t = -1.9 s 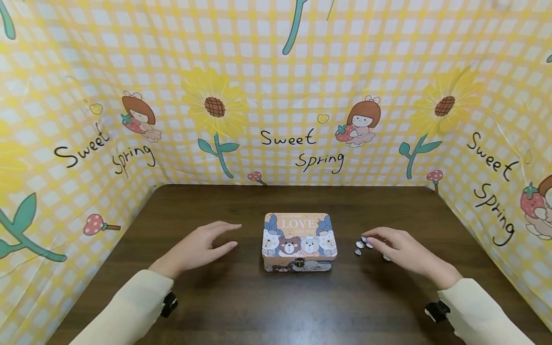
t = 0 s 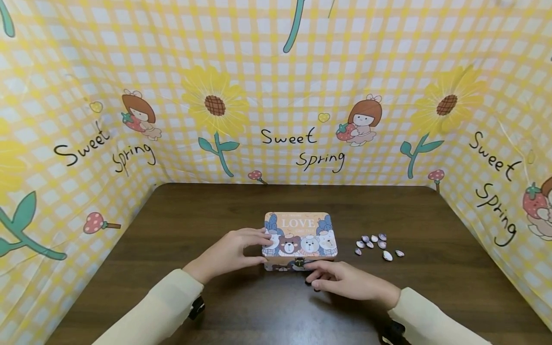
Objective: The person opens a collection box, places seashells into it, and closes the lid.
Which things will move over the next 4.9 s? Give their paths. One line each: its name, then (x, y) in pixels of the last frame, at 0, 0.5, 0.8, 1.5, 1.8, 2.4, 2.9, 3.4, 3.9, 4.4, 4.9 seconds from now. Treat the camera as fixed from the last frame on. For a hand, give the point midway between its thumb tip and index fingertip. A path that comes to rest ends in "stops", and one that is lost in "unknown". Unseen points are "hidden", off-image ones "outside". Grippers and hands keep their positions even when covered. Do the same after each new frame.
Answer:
right hand: (298, 272) (297, 272) (288, 272) (287, 272) (288, 271) (289, 265) (288, 260) (289, 252) (301, 243) (321, 225) (327, 208)

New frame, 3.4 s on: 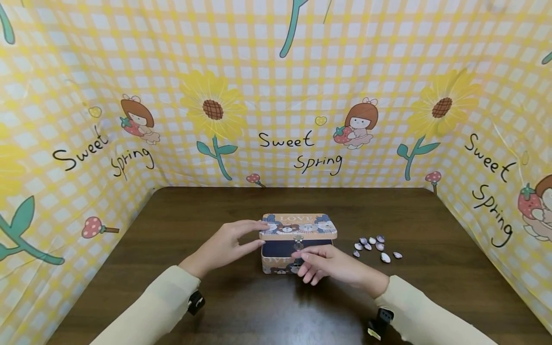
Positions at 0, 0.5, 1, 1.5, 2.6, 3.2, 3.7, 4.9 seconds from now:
cartoon bear tin box with hinged lid: (298, 242) (297, 242) (297, 241) (297, 238) (296, 229) stops
left hand: (258, 234) (258, 221) (258, 214) (257, 206) (254, 187) (255, 189) (256, 192) (258, 198)
right hand: (287, 254) (299, 245) (319, 227) (325, 210) (318, 196) (317, 190) (318, 194) (316, 203)

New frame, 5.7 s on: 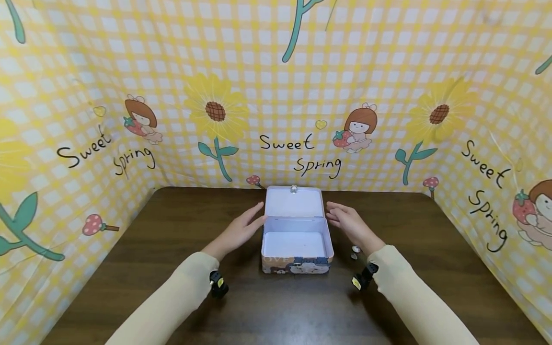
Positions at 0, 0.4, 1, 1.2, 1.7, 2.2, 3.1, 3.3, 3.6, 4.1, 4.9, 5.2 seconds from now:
small purple seashell: hidden hidden hidden hidden (378, 243) (378, 243) (378, 242) (378, 242) (378, 239) (368, 230) (330, 219) (314, 218)
left hand: (257, 209) (257, 228) (259, 236) unknown
right hand: (320, 205) (320, 207) (326, 213) (329, 215) (348, 225) (366, 236) (365, 241) (365, 241) (365, 239) (355, 228) (318, 220) (302, 219)

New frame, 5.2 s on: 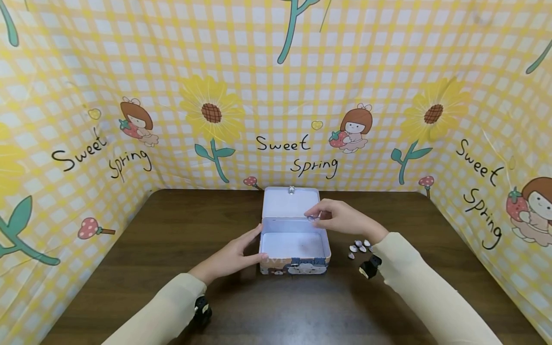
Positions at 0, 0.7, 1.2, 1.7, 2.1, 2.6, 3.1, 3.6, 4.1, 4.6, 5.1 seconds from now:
small purple seashell: (310, 218) (285, 228) (279, 235) (271, 248) hidden hidden hidden hidden hidden hidden hidden
right hand: (300, 219) (273, 229) (266, 234) (266, 234) (269, 234) (281, 227) (299, 226) (326, 228) (350, 236) (359, 245) (359, 248)

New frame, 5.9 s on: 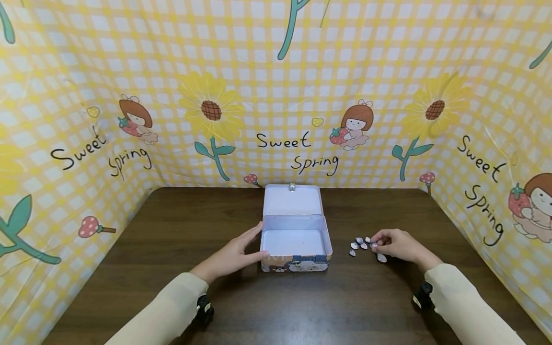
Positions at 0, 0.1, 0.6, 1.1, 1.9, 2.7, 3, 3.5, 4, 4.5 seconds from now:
small white and purple seashell: (374, 245) (375, 245) (370, 238) (358, 228) (324, 221) (290, 226) (282, 230) (278, 236) (271, 251) hidden
right hand: (360, 245) (360, 245) (357, 238) (345, 229) (311, 222) (280, 228) (271, 230) (267, 236) stops

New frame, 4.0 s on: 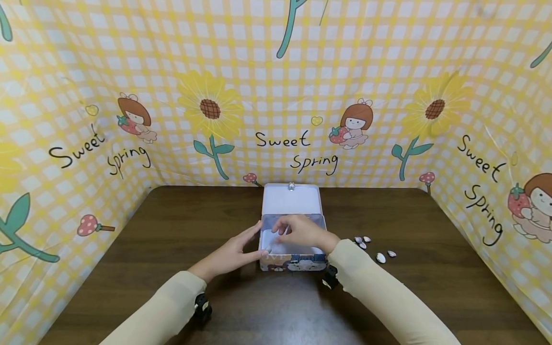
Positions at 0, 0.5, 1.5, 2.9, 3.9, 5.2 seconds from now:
right hand: (266, 236) (269, 235) (302, 227) (354, 238) stops

